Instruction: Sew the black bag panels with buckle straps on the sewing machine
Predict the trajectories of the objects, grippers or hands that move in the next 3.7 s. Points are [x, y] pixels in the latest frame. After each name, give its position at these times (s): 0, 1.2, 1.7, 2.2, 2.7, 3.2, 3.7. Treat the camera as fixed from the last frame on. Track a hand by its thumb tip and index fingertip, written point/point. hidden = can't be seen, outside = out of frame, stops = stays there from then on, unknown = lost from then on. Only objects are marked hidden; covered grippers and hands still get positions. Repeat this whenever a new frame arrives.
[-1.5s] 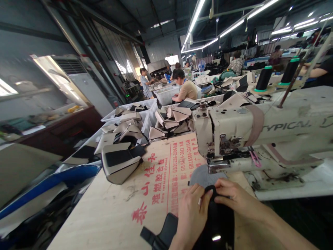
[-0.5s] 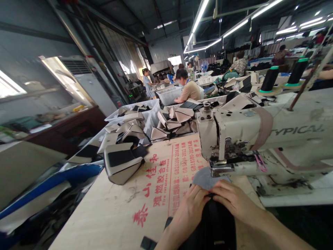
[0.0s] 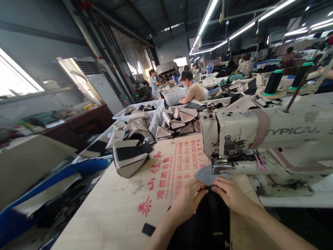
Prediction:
black bag panel with buckle strap and beige lining: [209, 221] [190, 177] [183, 170] [178, 166] stops
right hand: [213, 189]/[211, 192] [215, 163]/[209, 165] [215, 163]/[208, 165] unknown

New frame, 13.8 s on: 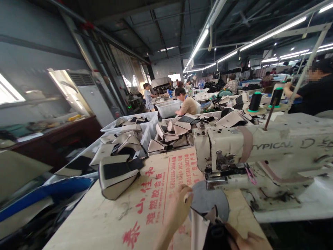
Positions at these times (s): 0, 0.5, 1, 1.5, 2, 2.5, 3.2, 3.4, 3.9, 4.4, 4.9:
black bag panel with buckle strap and beige lining: hidden hidden [210, 240] [210, 234] [209, 230] [210, 235] [211, 227] [211, 226] [210, 224] [214, 224] [208, 223]
left hand: [189, 192]/[191, 188] [195, 178]/[196, 178] [188, 228]/[196, 217] [198, 202]/[204, 194] [199, 203]/[204, 196] [204, 212]/[207, 208] [202, 206]/[209, 200] [203, 202]/[210, 200] [203, 201]/[207, 201] [204, 198]/[210, 193] [201, 194]/[205, 192]

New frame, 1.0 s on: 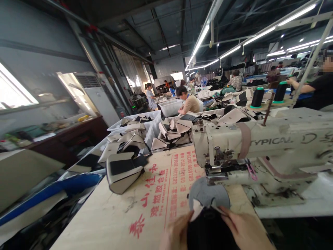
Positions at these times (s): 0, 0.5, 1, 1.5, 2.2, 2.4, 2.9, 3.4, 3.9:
black bag panel with buckle strap and beige lining: [209, 231] [208, 225] [208, 221] [208, 226] [209, 219] [209, 218] [209, 216] [213, 216] [206, 215]
left hand: [188, 219]/[196, 209] [197, 196]/[203, 189] [198, 196]/[203, 190] [202, 205]/[206, 201] [201, 199]/[208, 194] [202, 196]/[209, 194] [203, 195]/[206, 195] [203, 192]/[209, 188] [200, 188]/[204, 187]
right hand: [225, 215]/[218, 207] [220, 201]/[216, 196] [214, 196]/[207, 190] [216, 202]/[208, 199] [214, 198]/[212, 205] [213, 196]/[210, 198] [216, 195]/[207, 190] [215, 191]/[207, 187] [211, 188]/[207, 191]

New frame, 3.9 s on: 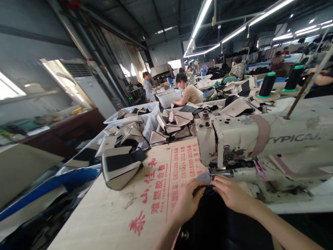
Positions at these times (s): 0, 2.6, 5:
black bag panel with buckle strap and beige lining: [211, 221] [192, 214] [194, 212]
left hand: [203, 190]/[207, 188] [214, 171]/[203, 176] [208, 171]/[203, 182]
right hand: [215, 190]/[210, 192] [214, 179]/[208, 181] outside

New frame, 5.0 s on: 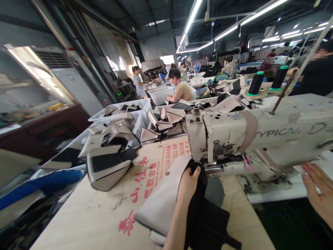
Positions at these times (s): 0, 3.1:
black bag panel with buckle strap and beige lining: [185, 208] [154, 216]
left hand: [199, 167]/[194, 178] [161, 217]/[155, 212]

